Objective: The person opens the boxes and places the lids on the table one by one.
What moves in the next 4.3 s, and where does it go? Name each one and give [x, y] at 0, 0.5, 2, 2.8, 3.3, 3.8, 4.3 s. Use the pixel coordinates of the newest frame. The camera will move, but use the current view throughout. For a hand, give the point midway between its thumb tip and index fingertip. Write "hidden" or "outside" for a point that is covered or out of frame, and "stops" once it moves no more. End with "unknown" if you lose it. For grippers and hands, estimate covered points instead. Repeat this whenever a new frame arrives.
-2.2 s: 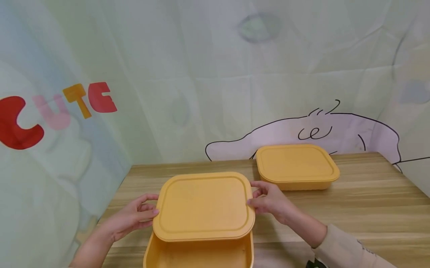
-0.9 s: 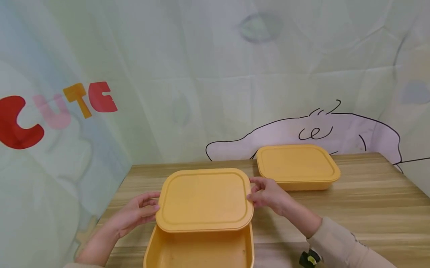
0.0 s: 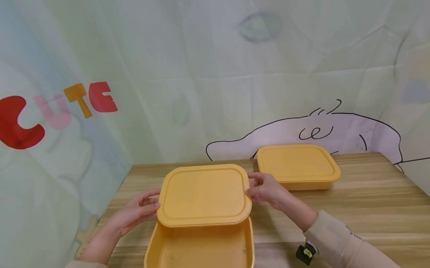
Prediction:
yellow plastic lid: [204, 195] [205, 193] [203, 186] [203, 182] [205, 179] stops
left hand: [155, 196] [156, 195] [158, 190] [157, 188] [160, 184] stops
right hand: [237, 182] [237, 181] [234, 175] [233, 173] stops

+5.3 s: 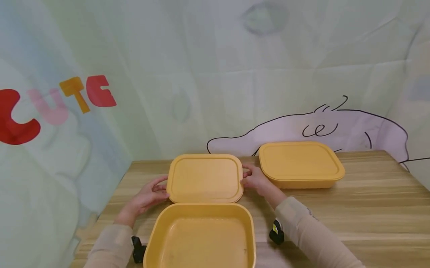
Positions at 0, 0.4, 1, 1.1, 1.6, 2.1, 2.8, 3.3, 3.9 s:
left hand: [163, 185] [165, 187] [166, 189] [166, 190] [165, 190] [162, 189] [163, 184] [170, 185] [194, 197]
right hand: [232, 173] [232, 176] [233, 177] [233, 177] [233, 178] [234, 177] [235, 178] [239, 181] [252, 188]

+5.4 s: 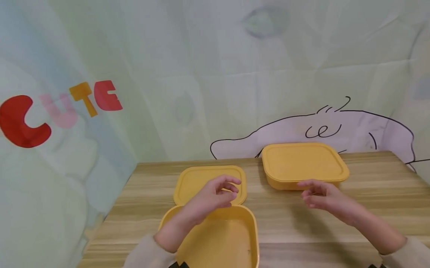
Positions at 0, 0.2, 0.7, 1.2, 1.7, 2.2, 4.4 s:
yellow plastic box: [296, 186] [296, 186] [296, 186] [296, 186] [296, 186] [296, 186] [306, 187]
left hand: [231, 188] [236, 186] [237, 179] [241, 163] [245, 157] [247, 156] [255, 159]
right hand: [291, 191] [298, 189] [310, 183] [323, 171] [324, 155] unknown

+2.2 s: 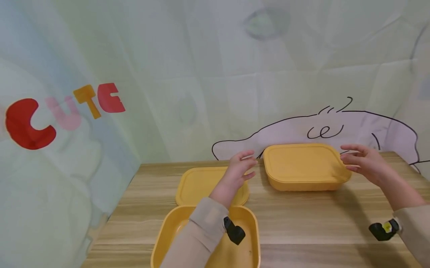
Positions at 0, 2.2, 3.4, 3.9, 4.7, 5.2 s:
yellow plastic lid: [306, 163] [305, 163] [309, 166] [311, 169] [317, 177] [319, 182]
yellow plastic box: [308, 187] [308, 188] [314, 190] [315, 195] [323, 205] [324, 212]
left hand: [248, 156] [257, 160] [259, 164] [262, 168] [269, 175] [268, 183]

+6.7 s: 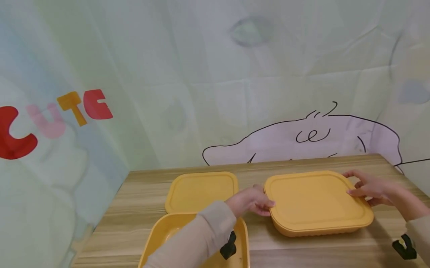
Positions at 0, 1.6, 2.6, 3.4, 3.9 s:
yellow plastic lid: [317, 199] [326, 218] [331, 228] [335, 235] [335, 242]
yellow plastic box: [322, 232] [331, 256] hidden hidden hidden
left hand: [266, 201] [271, 220] [272, 230] [273, 238] [272, 241]
right hand: [334, 184] [342, 198] [349, 207] [353, 217] [355, 223]

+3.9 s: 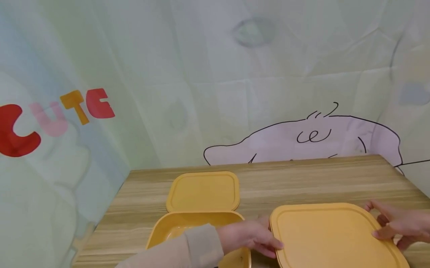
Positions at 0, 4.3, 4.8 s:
yellow plastic lid: [336, 241] [334, 222] [331, 216]
left hand: [273, 241] [263, 207] [262, 201]

